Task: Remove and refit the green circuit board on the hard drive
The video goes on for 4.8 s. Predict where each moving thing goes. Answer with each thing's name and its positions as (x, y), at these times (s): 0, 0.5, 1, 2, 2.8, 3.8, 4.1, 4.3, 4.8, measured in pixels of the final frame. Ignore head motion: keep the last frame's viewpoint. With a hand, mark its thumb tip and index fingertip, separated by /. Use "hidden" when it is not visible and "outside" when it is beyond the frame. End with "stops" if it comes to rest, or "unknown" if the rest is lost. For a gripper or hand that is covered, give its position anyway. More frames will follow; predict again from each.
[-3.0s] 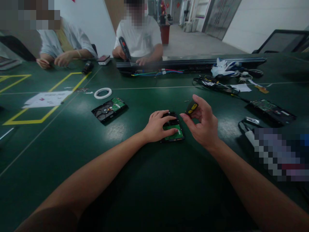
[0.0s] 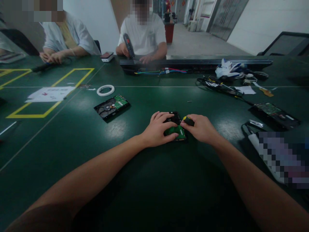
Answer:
black and yellow screwdriver: (189, 121) (189, 120) (190, 120) (190, 120) (189, 120) (191, 119) (198, 116) (206, 108) (204, 110)
right hand: (182, 122)/(185, 126) (181, 123)/(185, 126) (182, 122)/(185, 126) (180, 125)/(183, 123) (180, 125)/(183, 122) (181, 121)/(185, 120) (195, 110)/(195, 103) (200, 108)/(206, 95) (201, 112)/(211, 95)

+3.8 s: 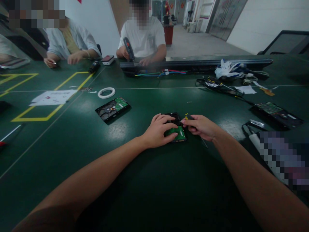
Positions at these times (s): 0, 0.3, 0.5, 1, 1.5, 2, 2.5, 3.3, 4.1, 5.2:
black and yellow screwdriver: (191, 120) (198, 117) (205, 109) (203, 111) (201, 111) (199, 112) (198, 112) stops
right hand: (181, 122)/(184, 122) (194, 111)/(194, 105) (199, 109)/(205, 96) (200, 113)/(209, 96) (197, 115)/(205, 99) (196, 116)/(202, 99) (194, 116)/(200, 98) (195, 117)/(196, 100) stops

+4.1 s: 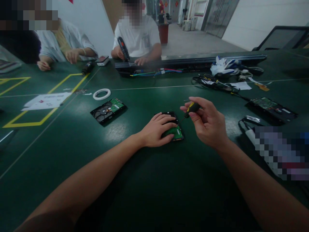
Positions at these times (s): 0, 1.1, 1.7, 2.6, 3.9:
right hand: (191, 115)/(190, 98) (191, 115)/(192, 97) (191, 115)/(190, 97) (185, 115)/(186, 93) (184, 113)/(184, 94)

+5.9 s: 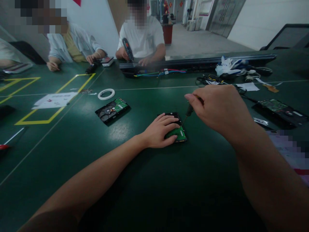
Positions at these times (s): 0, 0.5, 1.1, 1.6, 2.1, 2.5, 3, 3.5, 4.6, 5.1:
black and yellow screwdriver: (191, 108) (191, 110) (190, 109) (189, 109) (192, 109) (185, 111) (180, 109) stops
hard drive with green circuit board: (174, 128) (175, 128) (173, 128) (173, 128) (173, 130) (170, 137) (171, 136) (173, 135) (174, 137) (175, 137)
left hand: (176, 138)/(181, 128) (176, 138)/(180, 128) (177, 146)/(178, 129) (177, 145)/(178, 128) (174, 149)/(178, 129) (172, 161)/(175, 135) (182, 149)/(177, 132) (172, 150)/(176, 131) (176, 151)/(177, 132) (176, 151)/(178, 132)
right hand: (184, 98)/(187, 103) (183, 101)/(185, 105) (186, 102)/(184, 104) (185, 102)/(183, 101) (187, 101)/(188, 102) (180, 107)/(181, 107) (179, 104)/(176, 102) (183, 100)/(174, 97) (177, 103)/(182, 100) (182, 104)/(176, 99)

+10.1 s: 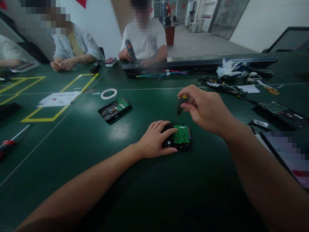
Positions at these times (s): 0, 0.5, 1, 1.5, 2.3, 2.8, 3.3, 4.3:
right hand: (186, 105)/(178, 98) (179, 104)/(182, 99) (182, 107)/(174, 102) (181, 103)/(177, 101) (183, 103)/(177, 102) (185, 104)/(176, 100) (177, 104)/(183, 100) (185, 104)/(174, 98)

